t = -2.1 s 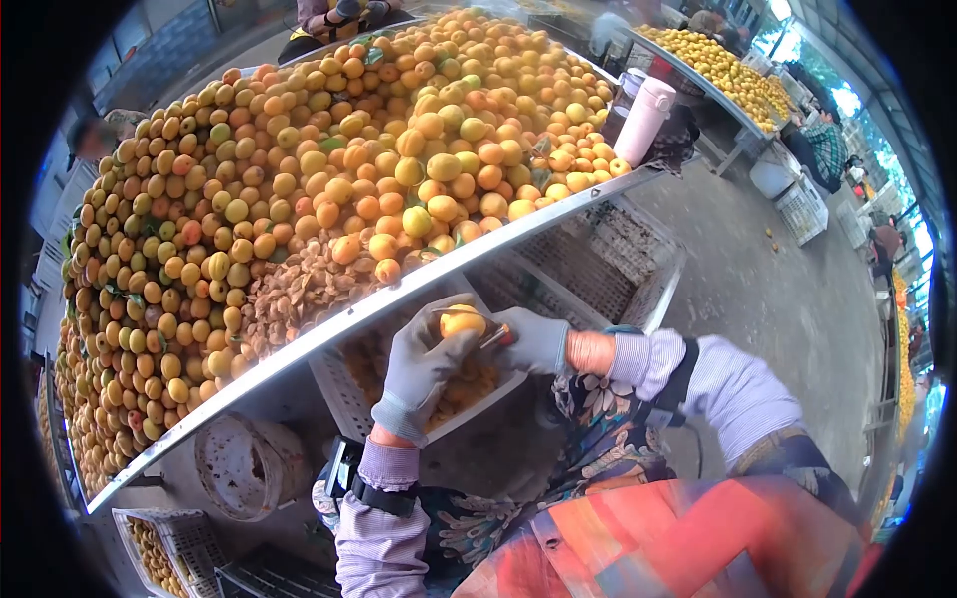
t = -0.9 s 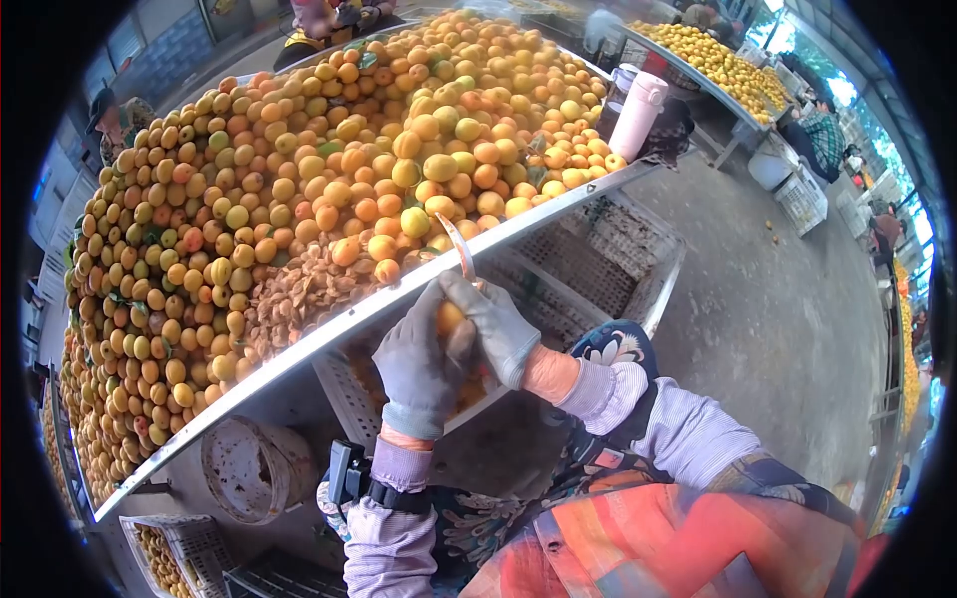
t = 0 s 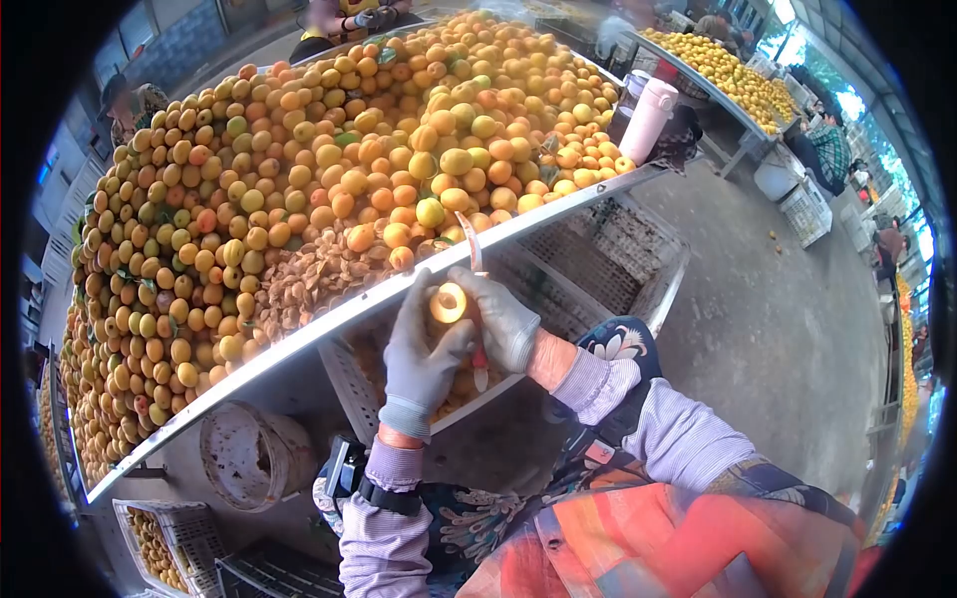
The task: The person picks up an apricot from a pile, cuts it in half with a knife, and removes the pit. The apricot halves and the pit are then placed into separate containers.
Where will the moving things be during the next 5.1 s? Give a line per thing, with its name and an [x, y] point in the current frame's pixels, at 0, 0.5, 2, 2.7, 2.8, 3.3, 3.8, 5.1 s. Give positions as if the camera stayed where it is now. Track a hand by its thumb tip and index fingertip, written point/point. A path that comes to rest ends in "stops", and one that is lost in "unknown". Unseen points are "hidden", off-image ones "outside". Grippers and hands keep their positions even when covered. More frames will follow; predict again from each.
red-handled curved knife: [477, 277] [554, 197] [565, 193] [582, 186] [578, 186] [564, 194] [530, 220] [480, 334]
orange-yellow apricot: [447, 303] [463, 321] [407, 266] [420, 282] [422, 284] hidden hidden hidden
yellow-green apricot: [429, 212] [429, 212] [429, 212] [429, 212] [429, 212] [432, 210] [399, 266] [443, 328]
left hand: [457, 327]/[430, 280] [487, 338]/[463, 294] [396, 262]/[415, 255] [411, 256]/[398, 231] [435, 290]/[424, 264] [431, 226]/[430, 188] [416, 266]/[401, 245] [459, 335]/[448, 313]
right hand: [455, 266]/[437, 278] [516, 192]/[498, 207] [543, 177]/[535, 183] [562, 175]/[552, 183] [560, 178]/[551, 185] [544, 191]/[540, 196] [503, 236]/[506, 244] [482, 344]/[483, 334]

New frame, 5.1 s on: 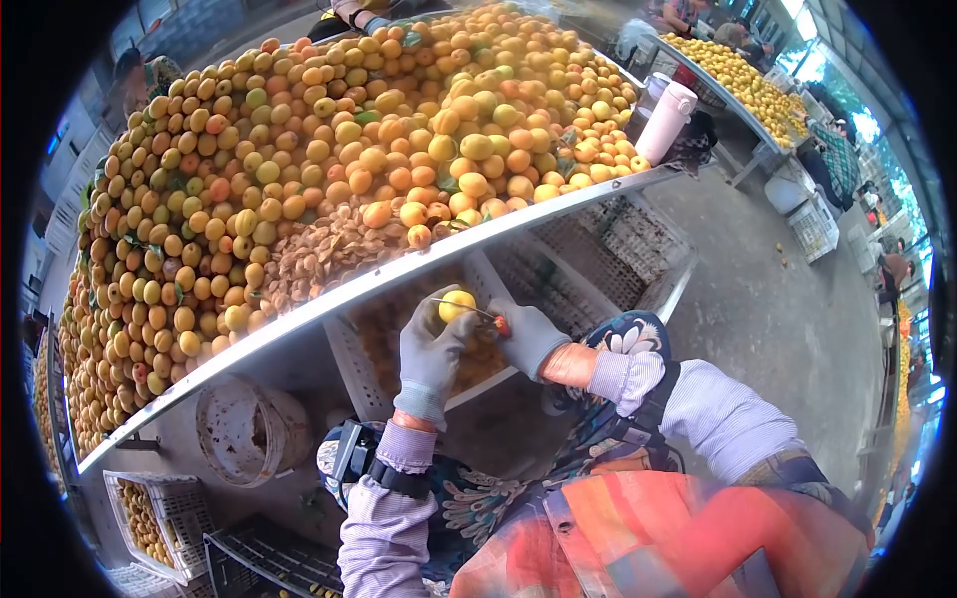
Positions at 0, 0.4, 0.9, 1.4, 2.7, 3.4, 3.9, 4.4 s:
red-handled curved knife: [490, 318] [479, 312] [463, 310] [468, 315] [441, 320] [452, 327] [459, 331] [477, 328]
yellow-green apricot: [456, 308] [450, 297] [450, 299] [459, 305] [432, 305] [443, 306] [450, 307] [438, 301]
left hand: [472, 316]/[462, 294] [461, 306]/[456, 281] [460, 301]/[450, 279] [459, 303]/[464, 293] [437, 291]/[442, 297] [450, 295]/[450, 287] [464, 307]/[464, 302] [425, 290]/[444, 289]
right hand: [492, 328]/[493, 319] [497, 331]/[490, 323] [478, 334]/[478, 326] [470, 346]/[468, 347] [438, 341]/[444, 338] [456, 341]/[458, 340] [455, 339]/[454, 339] [464, 346]/[468, 335]

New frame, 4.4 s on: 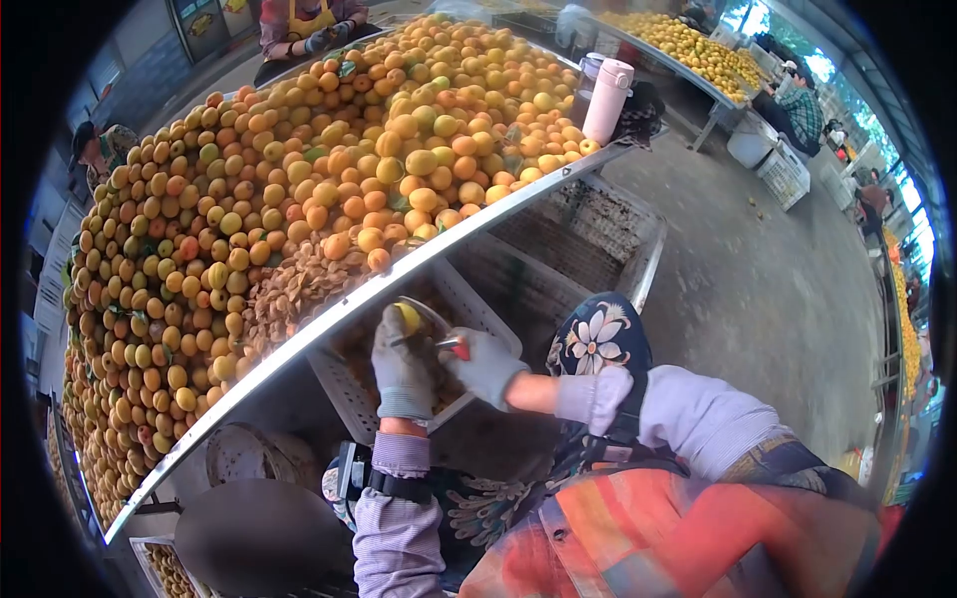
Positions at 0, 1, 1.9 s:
red-handled curved knife: [449, 338] [405, 309] [452, 271]
left hand: [390, 311]/[410, 306] [391, 322]/[405, 305] [344, 317]/[409, 301]
right hand: [439, 357]/[442, 347] [392, 308]/[415, 325] [421, 275]/[425, 290]

